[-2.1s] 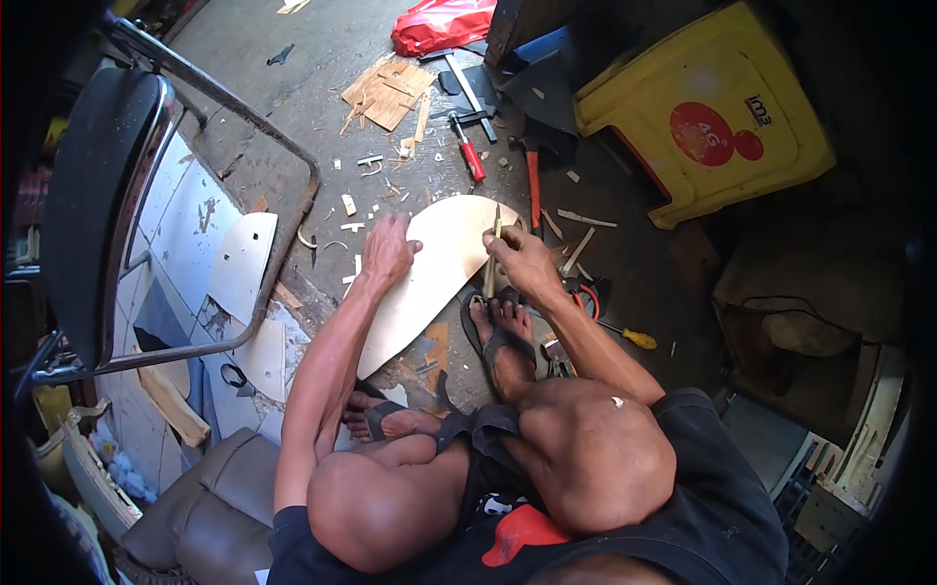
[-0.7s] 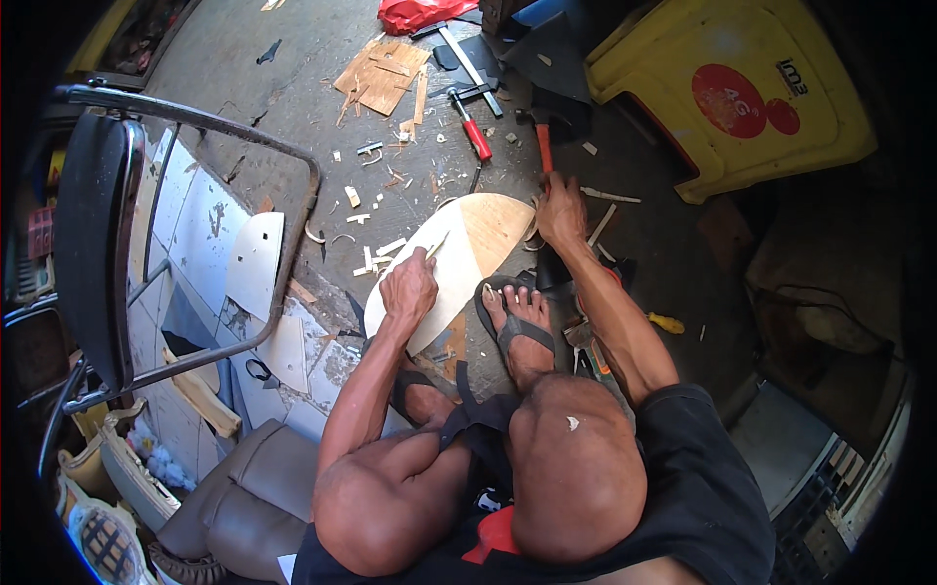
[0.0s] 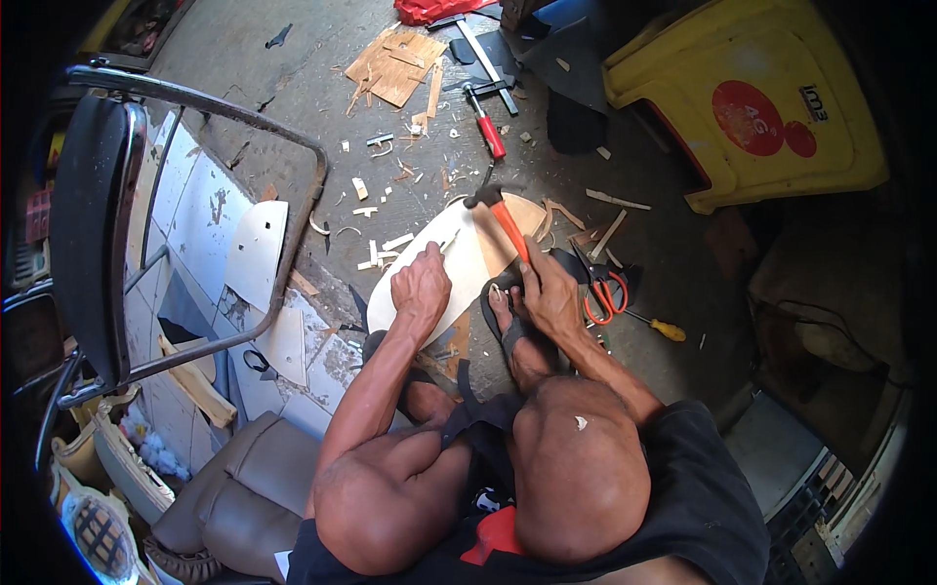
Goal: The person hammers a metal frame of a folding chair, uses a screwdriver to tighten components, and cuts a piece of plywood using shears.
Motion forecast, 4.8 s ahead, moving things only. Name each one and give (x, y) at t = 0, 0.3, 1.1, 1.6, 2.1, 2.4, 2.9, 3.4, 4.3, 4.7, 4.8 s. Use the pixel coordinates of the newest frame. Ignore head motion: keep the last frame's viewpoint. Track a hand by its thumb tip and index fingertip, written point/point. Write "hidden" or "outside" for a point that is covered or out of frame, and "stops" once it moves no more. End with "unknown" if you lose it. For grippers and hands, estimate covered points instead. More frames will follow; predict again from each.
orange-handled hammer: (509, 231) (509, 244) (514, 233) (525, 228) (581, 227) stops
pale yellow utility knife: (442, 252) (446, 251) (444, 245) (430, 251) (472, 257) (370, 231) (360, 228) stops
yellow-handled screwdriver: (656, 325) (656, 325) (656, 325) (656, 325) (656, 325) (656, 325) (641, 324) (482, 252) (444, 232) (439, 241) (425, 254)
left hand: (439, 258)/(432, 260) (436, 258)/(432, 258) (437, 254)/(433, 255) (432, 262)/(420, 262) (467, 265)/(457, 267) (384, 241)/(373, 240) (451, 250)/(427, 230) (459, 237)/(446, 216) (453, 235)/(456, 221) (475, 235)/(464, 214) (463, 236)/(458, 214)
right hand: (528, 269)/(531, 237) (524, 282)/(525, 249) (529, 271)/(529, 243) (544, 260)/(546, 235) (543, 259)/(548, 240) (622, 281)/(635, 261) (639, 358)/(647, 331) (514, 273)/(503, 249) (494, 249)/(500, 235) (491, 248)/(499, 243) (498, 265)/(504, 257)

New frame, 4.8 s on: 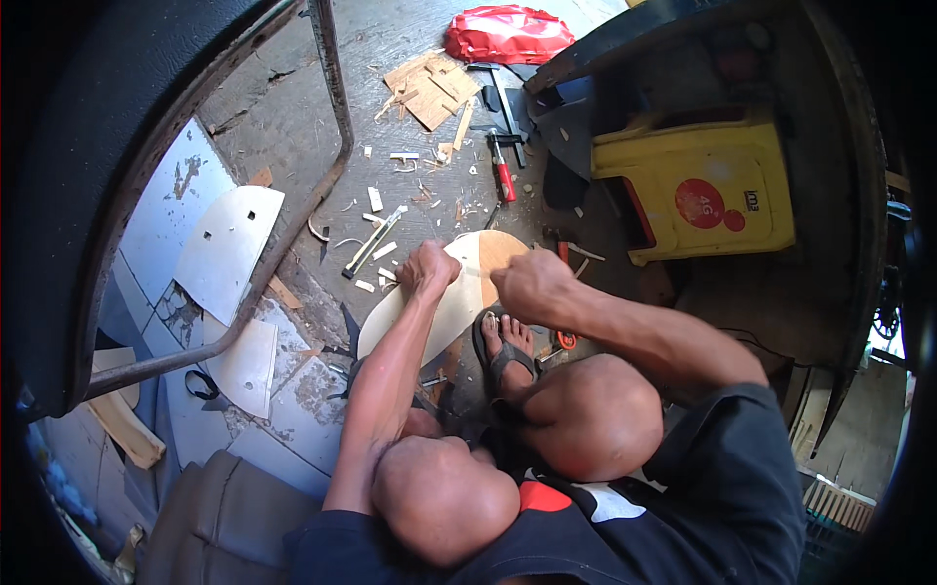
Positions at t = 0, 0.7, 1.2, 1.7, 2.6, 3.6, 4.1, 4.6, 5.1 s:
pale yellow utility knife: (375, 241) (358, 249) (496, 254) (478, 279) (474, 275) (475, 273) (484, 275) stops
yellow-handled screwdriver: (490, 275) (534, 297) (568, 315) stops
left hand: (453, 267)/(443, 246) (442, 268)/(425, 252) stops
right hand: (518, 294)/(515, 289) (346, 245)/(354, 237) (501, 259)/(500, 249) (478, 277)/(479, 274) (470, 278)/(468, 284) (463, 277)/(471, 291) (486, 282)/(492, 278) (475, 287)/(482, 283) (480, 285)/(488, 285)

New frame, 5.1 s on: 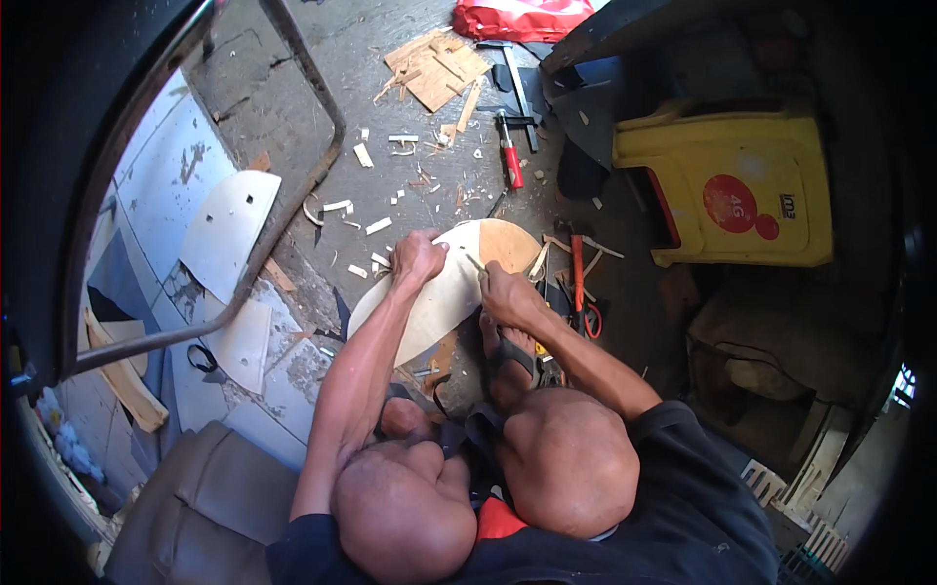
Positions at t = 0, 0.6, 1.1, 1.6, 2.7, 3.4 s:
half-oval plywood piece with brown tip: (438, 284) (387, 257) (375, 261) (373, 261) (392, 279) (393, 279)
pale yellow utility knife: (480, 269) (495, 234) (449, 272) (447, 275) (447, 253) (445, 254)
left hand: (446, 244)/(438, 234) (435, 228)/(445, 220) (415, 251)/(429, 246) (416, 251)/(426, 249) (407, 232)/(399, 221) (410, 233)/(401, 226)
right hand: (483, 276)/(493, 275) (494, 241)/(502, 236) (454, 280)/(458, 273) (451, 278)/(456, 275) (446, 257)/(453, 253) (444, 254)/(452, 252)

